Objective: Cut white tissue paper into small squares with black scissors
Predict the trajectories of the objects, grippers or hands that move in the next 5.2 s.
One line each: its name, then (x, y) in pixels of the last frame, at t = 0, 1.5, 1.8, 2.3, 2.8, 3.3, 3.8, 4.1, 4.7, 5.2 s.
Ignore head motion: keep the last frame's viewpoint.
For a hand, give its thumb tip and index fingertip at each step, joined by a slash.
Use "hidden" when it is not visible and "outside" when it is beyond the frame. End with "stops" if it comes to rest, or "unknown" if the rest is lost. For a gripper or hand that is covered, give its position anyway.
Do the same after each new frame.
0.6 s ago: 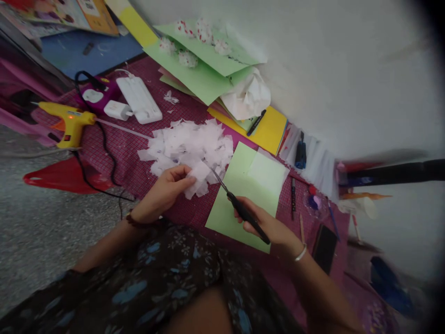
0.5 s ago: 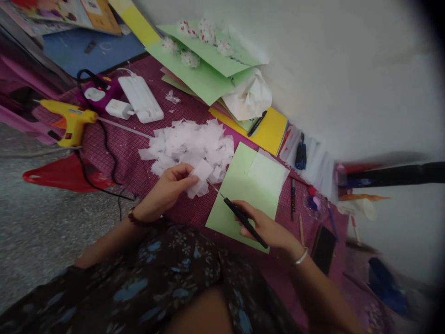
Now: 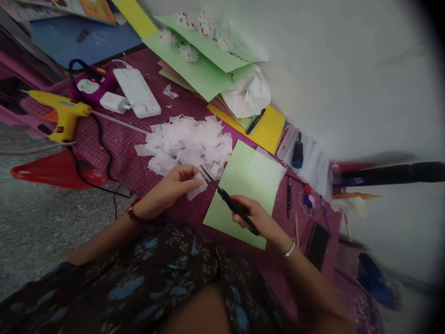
black scissors: (229, 201) (229, 212) (247, 218) (254, 211) (268, 215) stops
small white tissue piece: (197, 185) (199, 187) (197, 180) (207, 180) (185, 162) hidden hidden hidden hidden hidden
small white tissue square: hidden hidden hidden (228, 185) (228, 185) (211, 182) (217, 171) (222, 167) (226, 172) hidden
left hand: (204, 184)/(199, 184) (197, 196)/(213, 169) (197, 182)/(202, 177) (206, 185)/(202, 178) (192, 167)/(186, 158) (191, 153)/(182, 162) (209, 173)/(215, 174) (214, 172)/(219, 173) (216, 173)/(217, 178) (180, 143)/(182, 154)
right hand: (228, 219)/(222, 203) (228, 232)/(218, 203) (248, 234)/(243, 208) (253, 216)/(251, 206) (225, 165)/(227, 169) (208, 185)/(212, 187) (212, 178)/(214, 178) (216, 172)/(218, 175) (220, 177)/(219, 180) (233, 167)/(232, 170)

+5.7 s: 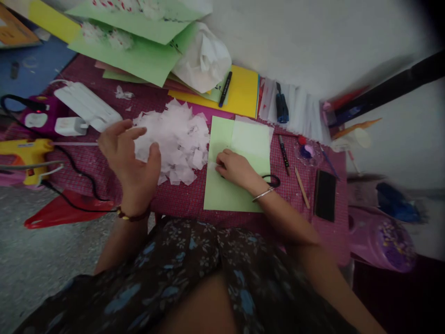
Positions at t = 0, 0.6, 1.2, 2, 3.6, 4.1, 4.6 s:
small white tissue square: (213, 166) (207, 171) (200, 170) hidden hidden hidden hidden
left hand: (156, 147)/(149, 134) (209, 179)/(208, 178) (207, 174)/(203, 178) (158, 146)/(153, 125) (185, 159)/(183, 164) (144, 141)/(148, 134) (152, 147)/(153, 145)
right hand: (220, 166)/(218, 166) (214, 169)/(209, 172) (210, 180)/(204, 175) (203, 161)/(198, 152) (207, 156)/(209, 158) (214, 156)/(210, 155) (187, 157)/(181, 154)

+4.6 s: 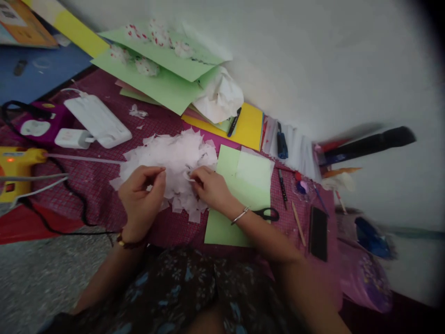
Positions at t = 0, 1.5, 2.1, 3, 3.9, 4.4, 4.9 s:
black scissors: (257, 212) (257, 212) (257, 212) (257, 212) (277, 224) (290, 235) (290, 235)
white tissue paper sheet: (254, 167) (254, 167) (254, 167) (254, 167) (256, 168) (249, 244) (237, 254)
left hand: (164, 174)/(166, 172) (136, 171)/(163, 173) (211, 174)/(207, 175) unknown
right hand: (194, 183)/(188, 179) (247, 215)/(244, 207) (251, 210)/(248, 213) (244, 187)/(239, 188) (276, 228)/(274, 219) (274, 245)/(276, 224) (264, 271)/(263, 257)

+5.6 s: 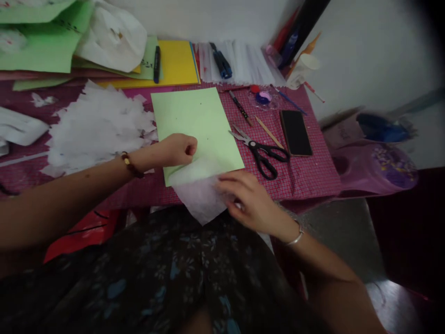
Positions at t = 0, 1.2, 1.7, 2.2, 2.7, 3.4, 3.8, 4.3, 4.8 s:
white tissue paper sheet: (202, 189) (190, 147) (196, 153) (194, 152) (196, 151) (196, 147) (192, 127) (187, 140) (186, 148)
left hand: (188, 158)/(190, 158) (178, 167)/(183, 169) (177, 155)/(181, 150) (177, 149)/(178, 144) (178, 147)/(178, 150) (182, 145)/(181, 133) (188, 118)/(184, 127) (185, 114)/(194, 118) (194, 122)/(195, 127)
right hand: (227, 199)/(213, 187) (217, 160)/(214, 161) (216, 150)/(213, 148) (215, 148)/(212, 145) (218, 147)/(216, 144) (216, 138)/(214, 138) (202, 115)/(208, 113) (206, 110)/(202, 108) (200, 116)/(195, 120)

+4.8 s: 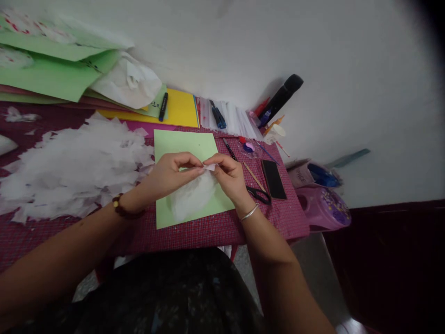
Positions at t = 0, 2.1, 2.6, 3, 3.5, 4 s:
black scissors: (253, 192) (253, 192) (247, 194) (250, 195) (232, 197) (226, 185)
white tissue paper sheet: (194, 193) (198, 169) (188, 163) (186, 156) (180, 153) (180, 159)
right hand: (209, 166)/(204, 167) (210, 165)/(209, 163) (255, 205)/(251, 191) (256, 207)/(256, 193) (243, 204)/(226, 201) (226, 186)/(217, 189)

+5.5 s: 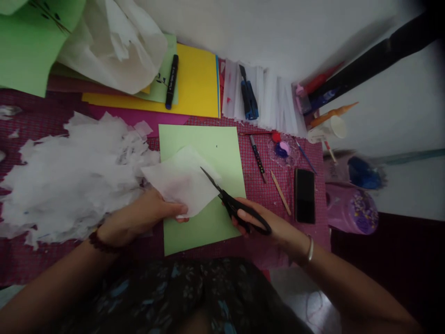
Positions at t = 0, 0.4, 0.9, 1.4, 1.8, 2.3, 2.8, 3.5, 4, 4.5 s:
black scissors: (233, 204) (230, 202) (229, 201) (225, 196) (221, 192) (220, 191) (214, 184) (213, 184) (226, 176) (247, 239)
white tissue paper sheet: (184, 181) (184, 182) (184, 182) (185, 188) (186, 190) (185, 190) (186, 193) (186, 192) (184, 186) (180, 183)
left hand: (189, 208)/(189, 204) (187, 210)/(190, 202) (187, 211)/(187, 207) (187, 216)/(185, 216) (187, 218)/(194, 207) (187, 217)/(190, 210) (186, 224)/(196, 209) (184, 220)/(190, 211) (188, 216)/(182, 217) (192, 209)/(188, 213)
right hand: (234, 212)/(228, 213) (230, 210)/(227, 213) (228, 209)/(223, 207) (230, 204)/(229, 211) (221, 199)/(224, 205) (219, 197)/(222, 204) (217, 188)/(220, 197) (213, 191)/(220, 196) (235, 184)/(227, 191) (259, 257)/(242, 246)

